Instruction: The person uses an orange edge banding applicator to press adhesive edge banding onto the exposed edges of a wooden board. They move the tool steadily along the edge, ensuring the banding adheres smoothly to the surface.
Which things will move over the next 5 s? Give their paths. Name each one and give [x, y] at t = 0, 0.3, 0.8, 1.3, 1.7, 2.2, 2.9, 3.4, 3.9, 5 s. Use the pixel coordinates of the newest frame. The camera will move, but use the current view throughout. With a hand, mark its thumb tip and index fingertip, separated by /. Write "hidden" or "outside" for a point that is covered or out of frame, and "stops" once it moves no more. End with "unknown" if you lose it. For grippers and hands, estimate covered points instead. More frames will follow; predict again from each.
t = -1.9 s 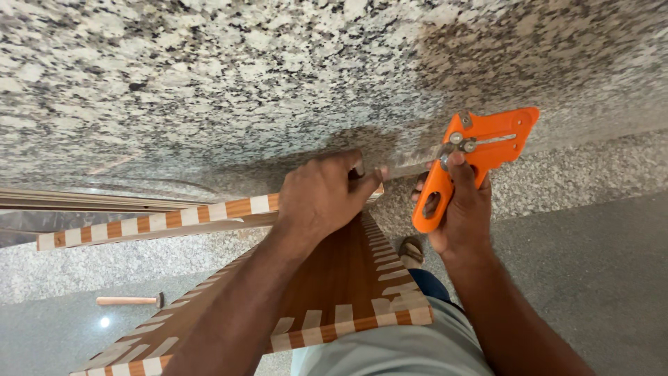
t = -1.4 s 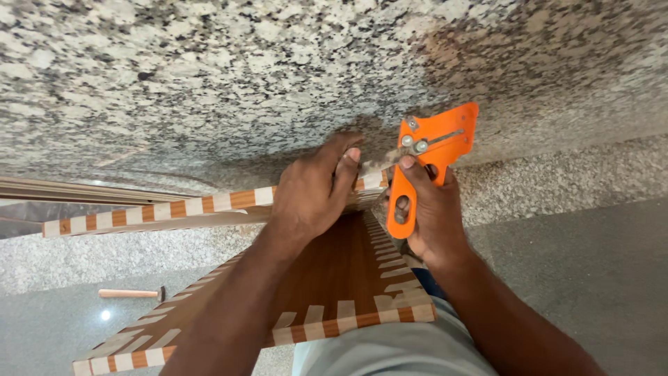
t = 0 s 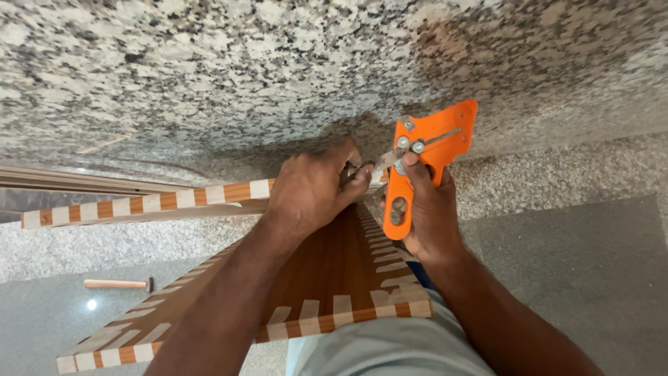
orange edge banding tool with blade: [426, 151] [423, 148] [419, 143] [419, 145] [422, 147] [422, 148] [423, 154] [481, 156] [462, 213] [421, 210]
wooden board with taped edges: [212, 202] [212, 202] [211, 203] [213, 203] [214, 201] [214, 201] [214, 201] [214, 198] [216, 203] [225, 218]
left hand: [368, 176]/[350, 160] [370, 172]/[350, 160] [368, 179]/[353, 163] [368, 178]/[353, 164] [371, 172]/[357, 163] [371, 170]/[359, 162] [369, 174]/[357, 165] [368, 177]/[359, 156] [387, 217]/[370, 159] [396, 239]/[368, 183]
right hand: [409, 158]/[403, 159] [410, 153]/[403, 157] [404, 152]/[402, 151] [403, 156]/[402, 154] [408, 154]/[402, 158] [407, 155]/[401, 157] [405, 160]/[401, 161] [465, 175]/[454, 162] [444, 213]/[449, 195] [421, 211]/[411, 165]

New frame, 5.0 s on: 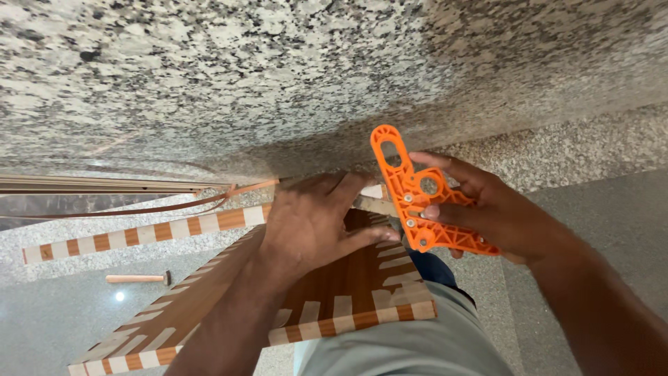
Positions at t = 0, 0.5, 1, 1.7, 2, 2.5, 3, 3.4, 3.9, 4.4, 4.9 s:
orange edge banding tool with blade: [423, 204] [419, 203] [419, 202] [418, 202] [417, 199] [417, 199] [418, 199] [416, 198] [413, 194] [455, 181] [490, 182]
wooden board with taped edges: [209, 223] [207, 228] [206, 229] [205, 227] [205, 227] [205, 230] [204, 232] [203, 232] [204, 235] [202, 235] [200, 216]
left hand: [395, 238]/[363, 178] [386, 224]/[358, 187] [388, 222]/[364, 189] [388, 221]/[362, 185] [388, 218]/[363, 187] [385, 219]/[362, 188] [385, 215]/[363, 190] [384, 215]/[358, 192] [383, 216]/[360, 188] [385, 220]/[366, 164] [372, 165]/[352, 160]
right hand: [422, 207]/[411, 155] [419, 208]/[404, 160] [421, 208]/[402, 155] [421, 209]/[404, 159] [420, 206]/[406, 156] [419, 206]/[403, 157] [420, 206]/[404, 158] [420, 205]/[404, 156] [414, 200]/[402, 154] [458, 191]/[460, 141] [492, 201]/[505, 144]

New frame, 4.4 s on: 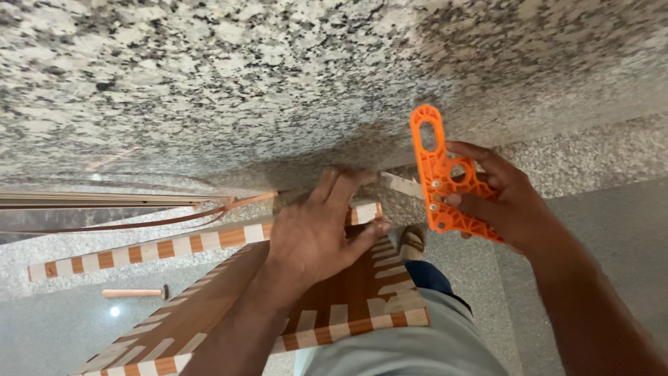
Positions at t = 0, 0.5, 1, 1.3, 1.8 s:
orange edge banding tool with blade: [449, 188] [481, 189] [512, 188] [530, 182] [520, 206]
wooden board with taped edges: [210, 241] [208, 223] [242, 171] stops
taped wooden board with white face: [305, 300] [305, 300] [278, 260] [236, 258] [240, 190]
left hand: [382, 225]/[363, 173] [368, 173]/[350, 170] [315, 320]/[308, 267] [292, 269]/[276, 246] [277, 181]/[258, 148]
right hand: [451, 198]/[453, 151] [483, 207]/[495, 153] [513, 211]/[537, 156] [523, 203]/[573, 139] [510, 232]/[560, 171]

